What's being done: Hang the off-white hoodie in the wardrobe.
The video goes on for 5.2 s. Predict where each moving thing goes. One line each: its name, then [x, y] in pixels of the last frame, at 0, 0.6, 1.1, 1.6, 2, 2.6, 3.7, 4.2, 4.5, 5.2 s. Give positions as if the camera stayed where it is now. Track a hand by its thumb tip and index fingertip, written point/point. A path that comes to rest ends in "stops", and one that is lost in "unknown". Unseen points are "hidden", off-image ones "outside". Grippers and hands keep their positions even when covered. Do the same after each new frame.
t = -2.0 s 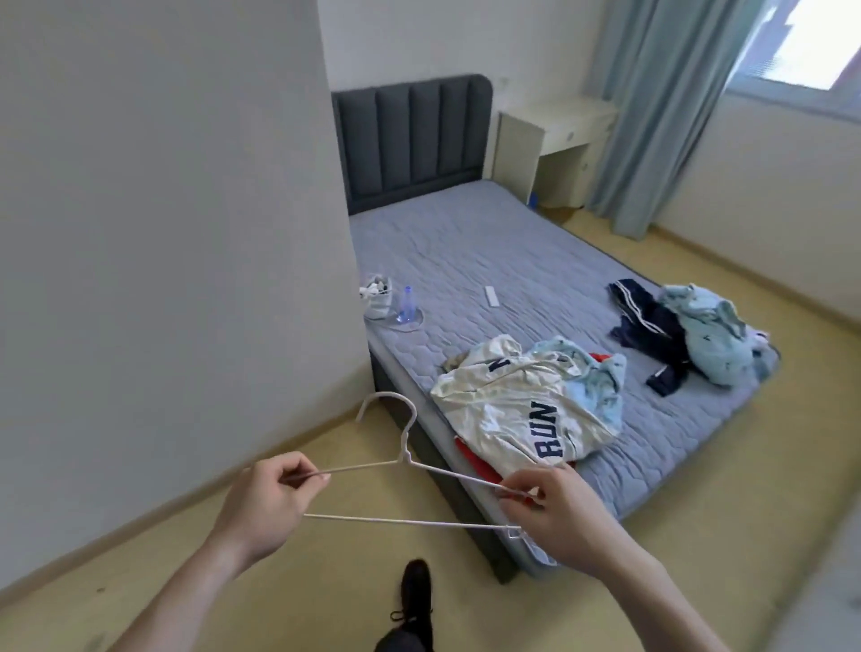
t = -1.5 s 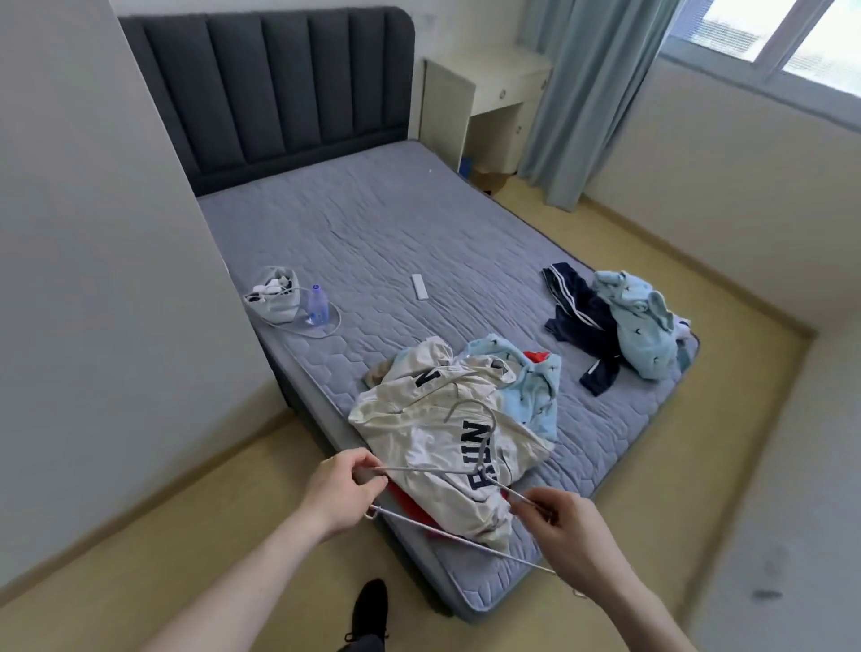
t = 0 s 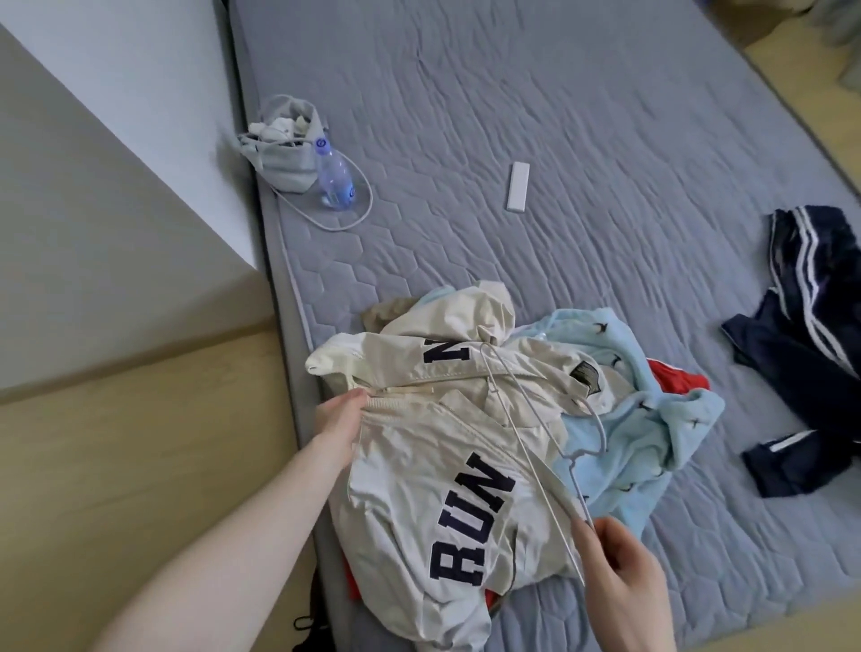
white wire hanger: [554, 464] outside hidden hidden hidden hidden hidden hidden hidden hidden
off-white RUN hoodie: [444, 470] outside hidden hidden hidden hidden hidden hidden hidden hidden
left hand: [373, 393]/[369, 394] outside unknown
right hand: [573, 526]/[595, 562] outside unknown

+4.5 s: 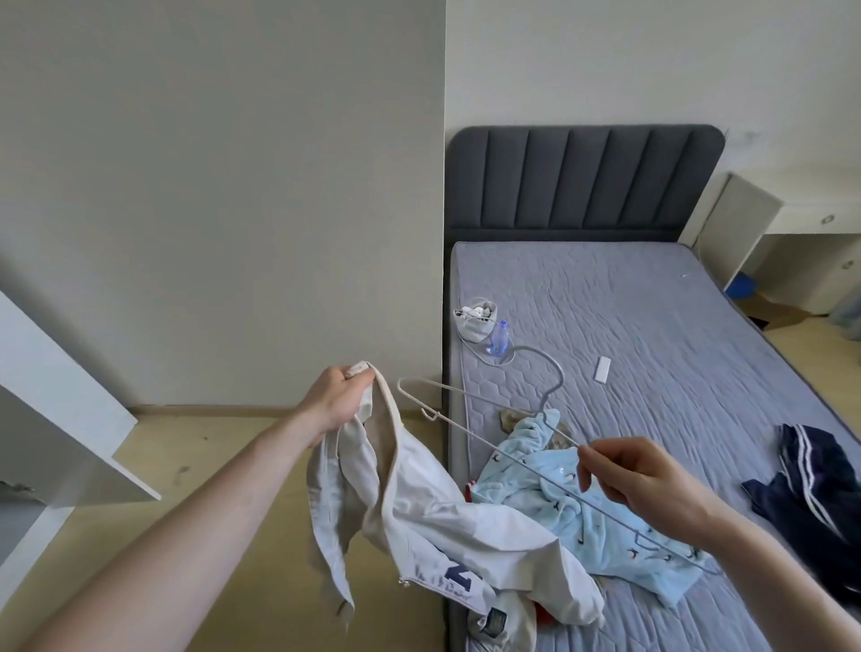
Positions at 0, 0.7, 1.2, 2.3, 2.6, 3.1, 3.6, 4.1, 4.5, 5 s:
white wire hanger: [538, 430] [498, 452] [506, 468] [542, 418] [534, 417] [509, 397] [488, 403] [483, 378] [433, 283] [464, 263]
off-white RUN hoodie: [424, 518] [426, 512] [438, 501] [447, 490] [428, 494] [440, 493] [467, 481] [466, 446] [459, 431] [467, 414]
left hand: [374, 368]/[366, 386] [406, 360]/[390, 386] [469, 428]/[442, 443] [468, 384]/[436, 393] [456, 389]/[411, 391] [429, 371]/[385, 378] [416, 380]/[373, 385] [409, 364]/[402, 378] [383, 329]/[358, 359] [406, 311]/[369, 343]
right hand: [580, 446]/[587, 492] [536, 454]/[549, 501] [502, 478]/[546, 511] [519, 535]/[525, 532] [494, 524]/[495, 519] [539, 501]/[539, 512] [620, 352]/[610, 361] [580, 294]/[569, 310] [528, 410]/[536, 427] [462, 422]/[470, 431]

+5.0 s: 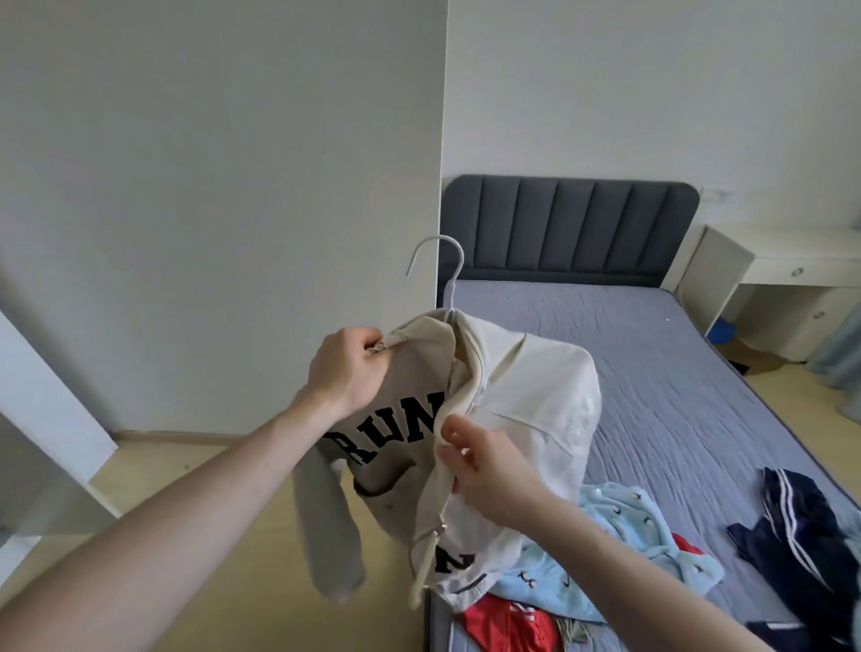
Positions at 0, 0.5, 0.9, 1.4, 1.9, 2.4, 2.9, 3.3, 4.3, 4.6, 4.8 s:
white wire hanger: [452, 298] [452, 322] [415, 327] [268, 340] outside outside outside outside outside outside outside
off-white RUN hoodie: [451, 437] [456, 458] [446, 454] [334, 451] [45, 493] outside outside outside outside outside outside
left hand: [398, 340]/[363, 368] [392, 344]/[357, 366] [369, 352]/[346, 370] [209, 385]/[201, 371] outside outside outside outside outside outside outside
right hand: [445, 445]/[453, 453] [544, 357]/[544, 347] [498, 371]/[528, 392] [366, 376]/[407, 390] [111, 405]/[158, 419] outside outside outside outside outside outside

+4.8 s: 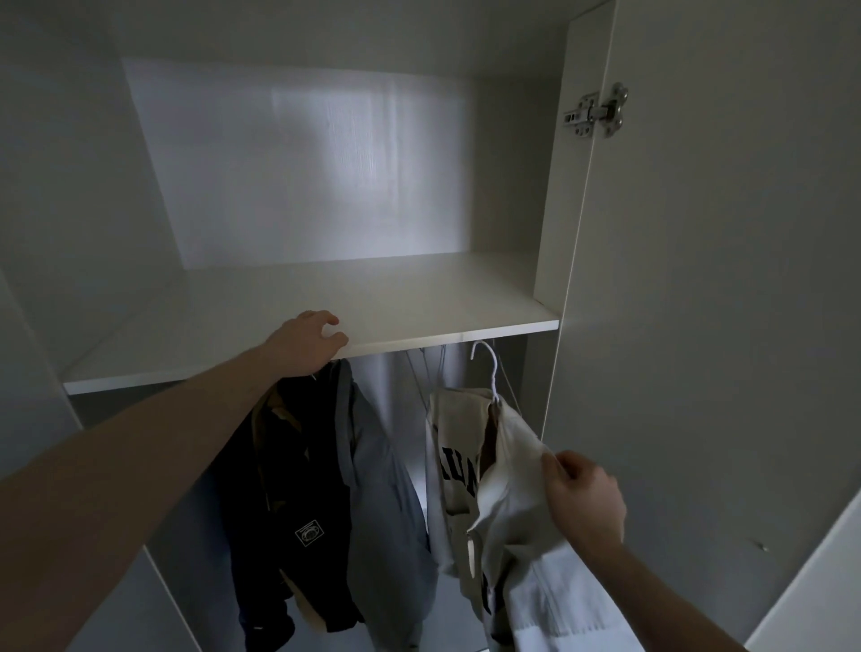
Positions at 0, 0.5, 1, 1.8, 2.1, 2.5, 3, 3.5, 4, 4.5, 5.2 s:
white wire hanger: [495, 390] [429, 401] [380, 393] [425, 450] [412, 456] [401, 419] [382, 368] hidden hidden hidden hidden
off-white RUN hoodie: [509, 524] [447, 530] [398, 525] [423, 572] [425, 579] [416, 561] [403, 499] [423, 475] [418, 484] [407, 482] [407, 482]
right hand: [552, 457]/[558, 486] [477, 470]/[479, 501] [414, 458]/[409, 487] [450, 520]/[445, 549] [442, 535]/[432, 562] [430, 486]/[425, 513] [413, 417]/[412, 437] [410, 378]/[414, 393] [389, 392]/[388, 409] [415, 401]/[417, 394] [420, 421]/[417, 418]

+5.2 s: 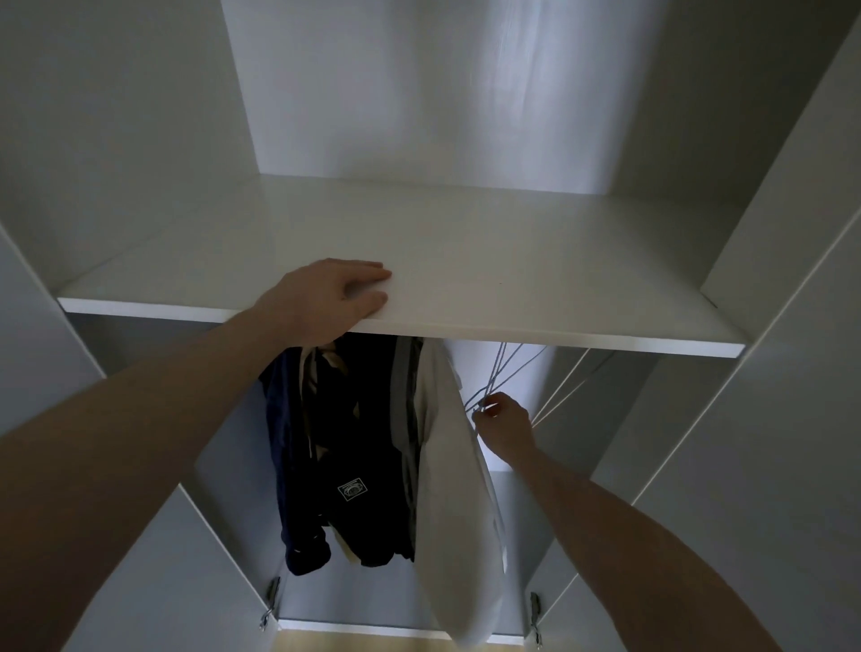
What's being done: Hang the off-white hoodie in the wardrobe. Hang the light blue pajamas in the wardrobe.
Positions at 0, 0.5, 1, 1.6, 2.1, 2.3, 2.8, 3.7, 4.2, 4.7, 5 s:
white wire hanger: [492, 379] [475, 386] [483, 396] [490, 369] [478, 391] [486, 443] outside hidden hidden hidden hidden
left hand: [380, 291]/[387, 268] [381, 290]/[386, 266] [382, 290]/[388, 266] [382, 290]/[388, 267] [383, 292]/[387, 273] [373, 315]/[386, 303] outside unknown
right hand: [481, 416]/[479, 410] [475, 378]/[484, 382] [515, 405]/[528, 385] [511, 387]/[504, 397] [519, 468]/[516, 489] [535, 554]/[532, 589] unknown

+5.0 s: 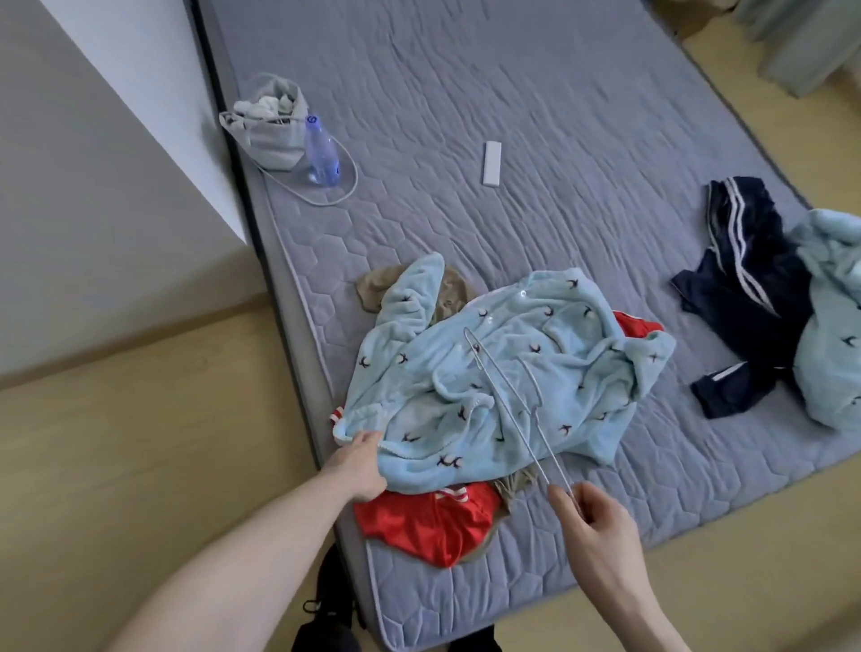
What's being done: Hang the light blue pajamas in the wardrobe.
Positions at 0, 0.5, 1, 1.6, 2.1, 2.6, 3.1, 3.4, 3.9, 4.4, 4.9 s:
white wire hanger: [529, 423] [574, 418] hidden hidden hidden hidden hidden hidden hidden hidden hidden
light blue patterned pajama top: [498, 383] [537, 383] outside outside outside outside hidden hidden hidden hidden hidden
left hand: [379, 475]/[379, 434] [417, 512]/[441, 516] unknown
right hand: [554, 491]/[592, 525] [617, 495]/[673, 528] outside unknown

